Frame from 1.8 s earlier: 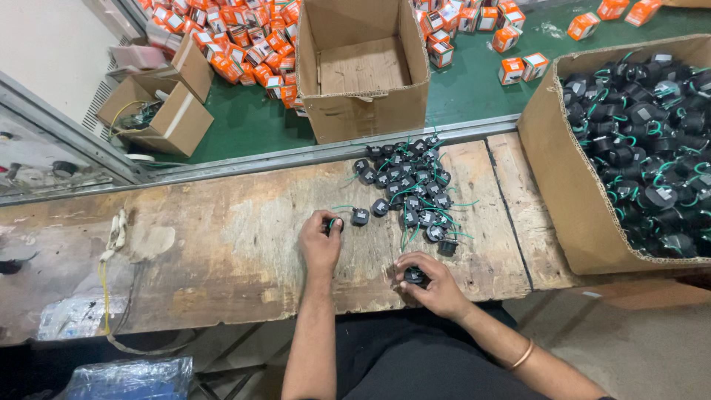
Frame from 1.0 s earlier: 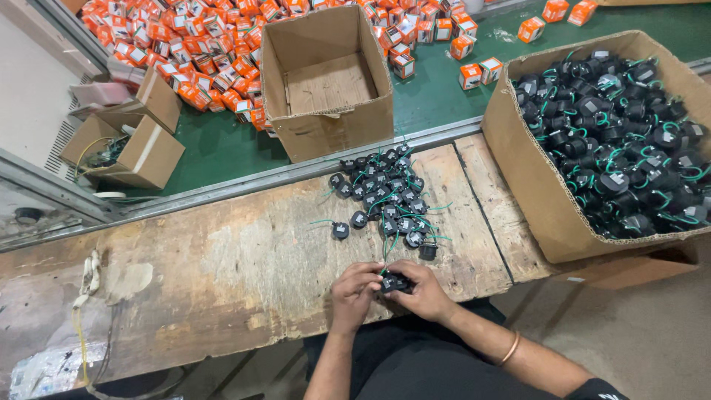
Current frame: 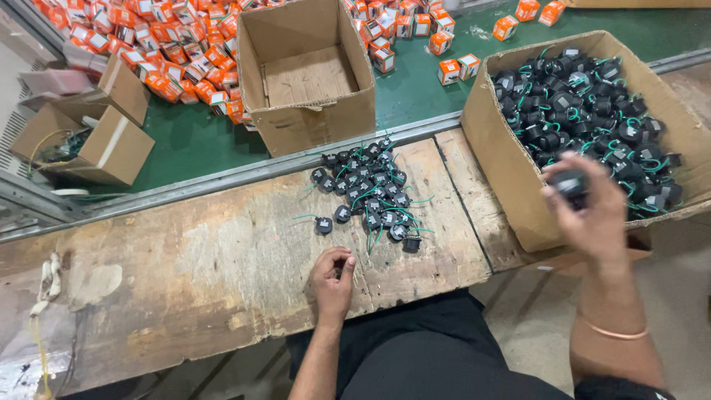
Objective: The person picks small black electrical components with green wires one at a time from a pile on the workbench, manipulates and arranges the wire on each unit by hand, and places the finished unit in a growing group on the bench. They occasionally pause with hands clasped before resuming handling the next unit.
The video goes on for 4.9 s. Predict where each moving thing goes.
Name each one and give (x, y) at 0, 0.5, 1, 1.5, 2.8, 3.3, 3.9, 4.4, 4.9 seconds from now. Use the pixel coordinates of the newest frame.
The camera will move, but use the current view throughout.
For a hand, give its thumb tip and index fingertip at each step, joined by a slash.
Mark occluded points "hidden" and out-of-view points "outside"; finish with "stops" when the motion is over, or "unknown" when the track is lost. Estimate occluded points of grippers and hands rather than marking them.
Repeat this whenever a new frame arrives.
left hand: (354, 258)/(349, 258) (355, 259)/(349, 252) (378, 312)/(391, 250) (408, 301)/(397, 287) (423, 321)/(439, 284) (432, 305)/(439, 272) (334, 260)/(331, 248) (412, 352)/(432, 307) (398, 284)/(383, 252)
right hand: (544, 190)/(566, 155) (596, 184)/(607, 170) (383, 342)/(364, 281) (383, 358)/(361, 314) (401, 304)/(391, 276) (402, 284)/(402, 270) (400, 304)/(398, 255) (426, 396)/(402, 362) (430, 361)/(382, 306)

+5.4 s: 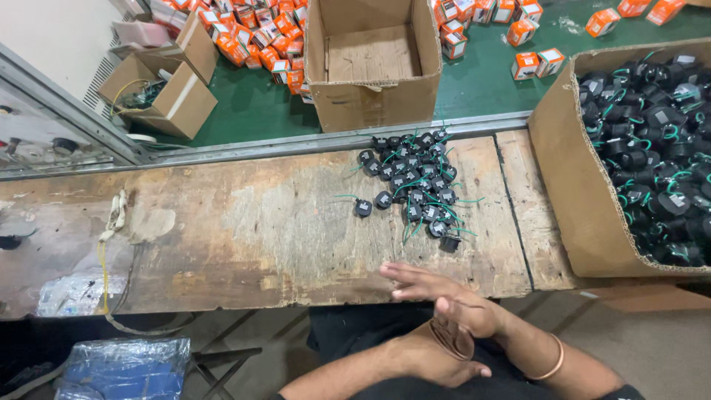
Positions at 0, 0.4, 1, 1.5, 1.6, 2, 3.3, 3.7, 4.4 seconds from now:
black component with green wire: (362, 208) (362, 208) (363, 208) (383, 247) (402, 261) (410, 262) (417, 263) (418, 262) (427, 255)
black component with green wire: (382, 200) (382, 200) (382, 200) (382, 200) (382, 200) (382, 200) (367, 211) (407, 255) (419, 250)
left hand: (484, 375)/(468, 324) (488, 361)/(476, 329) (372, 213)/(353, 190) (380, 244)/(356, 209) (407, 256)/(400, 228) (405, 254)/(412, 248) (380, 209)/(374, 198) (407, 240)/(413, 236) (414, 248)/(415, 241)
right hand: (439, 305)/(394, 296) (420, 296)/(394, 275) (404, 279)/(395, 269) (409, 270)/(411, 233) (405, 275)/(400, 246) (406, 272)/(402, 249) (411, 270)/(406, 245) (402, 265)/(406, 243) (412, 258)/(415, 234)

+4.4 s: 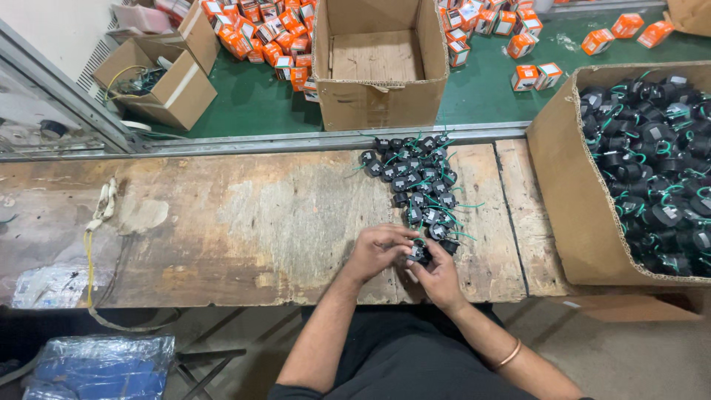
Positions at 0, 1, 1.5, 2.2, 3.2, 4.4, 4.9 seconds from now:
black component with green wire: (417, 252) hidden hidden hidden hidden (426, 258) (429, 264)
black component with green wire: (400, 200) (377, 208) (407, 254) (411, 257) (430, 256) (438, 242) (449, 246)
left hand: (409, 251)/(410, 244) (369, 208)/(371, 196) (404, 245)/(406, 240) (369, 213)/(369, 216) (386, 221)/(381, 217) (389, 225)/(386, 222) (389, 226)/(385, 222)
right hand: (407, 261)/(410, 237) (411, 258)/(408, 239) (400, 266)/(404, 243) (405, 269)/(405, 248) (425, 269)/(420, 242) (447, 249)/(427, 231) (465, 253)/(437, 232)

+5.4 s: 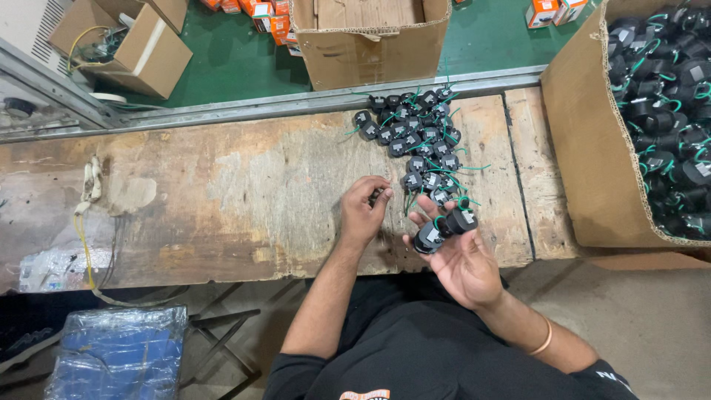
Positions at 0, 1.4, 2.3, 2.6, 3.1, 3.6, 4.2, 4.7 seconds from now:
black component with green wire: (413, 180) (393, 220) (421, 229) (417, 234) (425, 231) (433, 231) stops
black component with green wire: (432, 180) (432, 180) (432, 180) (432, 180) (432, 180) (410, 200) (425, 223) (424, 222)
left hand: (390, 190)/(386, 187) (388, 209)/(392, 200) (416, 229)/(409, 218) (410, 220)/(400, 209) (411, 214)/(426, 194) (384, 206)/(391, 201) (403, 214)/(416, 206) (415, 226)/(416, 216)
right hand: (471, 234)/(449, 203) (415, 247)/(416, 213) (416, 239)/(424, 219) (414, 242)/(425, 224) (414, 242)/(434, 219) (416, 235)/(426, 206) (419, 239)/(424, 203) (415, 235)/(424, 211)

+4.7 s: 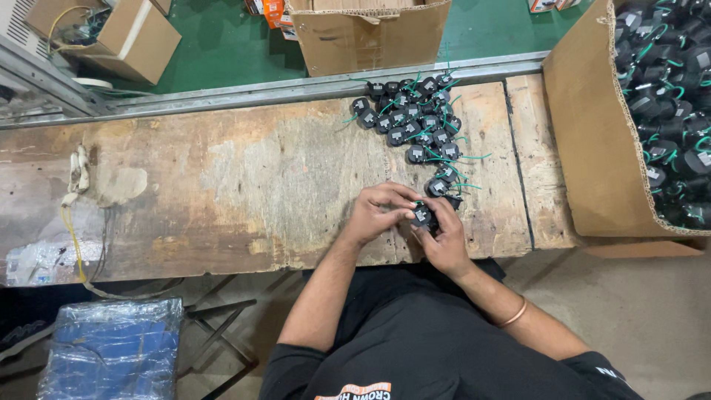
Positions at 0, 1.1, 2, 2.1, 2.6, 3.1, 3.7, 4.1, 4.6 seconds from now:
black component with green wire: (430, 223) hidden hidden hidden hidden hidden (451, 246) (456, 239) (438, 232)
black component with green wire: (422, 212) (418, 232) hidden hidden hidden hidden (439, 236) (443, 225) hidden
black component with green wire: (417, 154) (417, 154) (419, 228) (421, 225) (431, 224) (420, 226) (426, 229) (429, 231) hidden
black component with green wire: (447, 172) (447, 172) (447, 172) (447, 172) (447, 172) (447, 172) (447, 172) (429, 187) (422, 219)
left hand: (413, 216)/(414, 206) (419, 201)/(432, 163) (419, 216)/(422, 212) (417, 210)/(418, 202) (416, 224)/(421, 217) (425, 220)/(412, 212) (432, 208)/(441, 185) (410, 189)/(417, 182) (416, 203)/(421, 200)
right hand: (413, 225)/(422, 201) (408, 244)/(410, 224) (404, 236)/(410, 208) (405, 237)/(409, 211) (417, 234)/(418, 216) (411, 228)/(414, 217) (423, 244)/(428, 226) (435, 239)/(432, 208) (410, 233)/(420, 210)

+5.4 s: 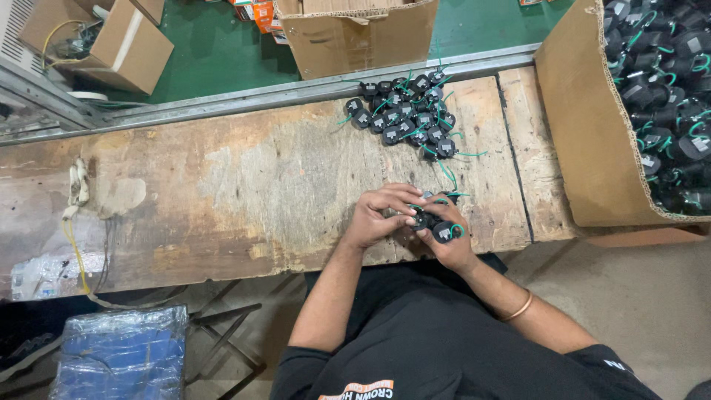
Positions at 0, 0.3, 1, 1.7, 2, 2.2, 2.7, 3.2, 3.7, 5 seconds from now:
black component with green wire: (443, 231) (441, 235) (456, 229) (464, 236) (463, 230) (462, 218) (447, 220) (459, 220) (450, 228) (620, 239)
black component with green wire: (422, 219) (420, 225) (430, 223) (439, 236) (440, 225) (445, 202) (430, 208) (443, 207) (437, 214) (625, 216)
black component with green wire: (428, 189) (428, 189) (428, 189) (438, 199) (420, 205) (392, 192) (415, 220) (423, 216) (417, 220) (579, 199)
left hand: (413, 223)/(412, 214) (411, 221)/(410, 212) (402, 190)/(398, 179) (417, 222)/(437, 189) (417, 216)/(423, 202) (399, 194)/(394, 189) (415, 207)/(403, 199) (416, 216)/(412, 209) (410, 213)/(403, 205) (394, 186)/(390, 182)
right hand: (417, 232)/(422, 210) (414, 237)/(420, 214) (436, 236)/(431, 212) (446, 247)/(430, 232) (451, 239)/(438, 210) (450, 218)/(441, 189) (426, 226)/(422, 196) (434, 227)/(436, 197) (423, 239)/(432, 203) (562, 217)/(609, 191)

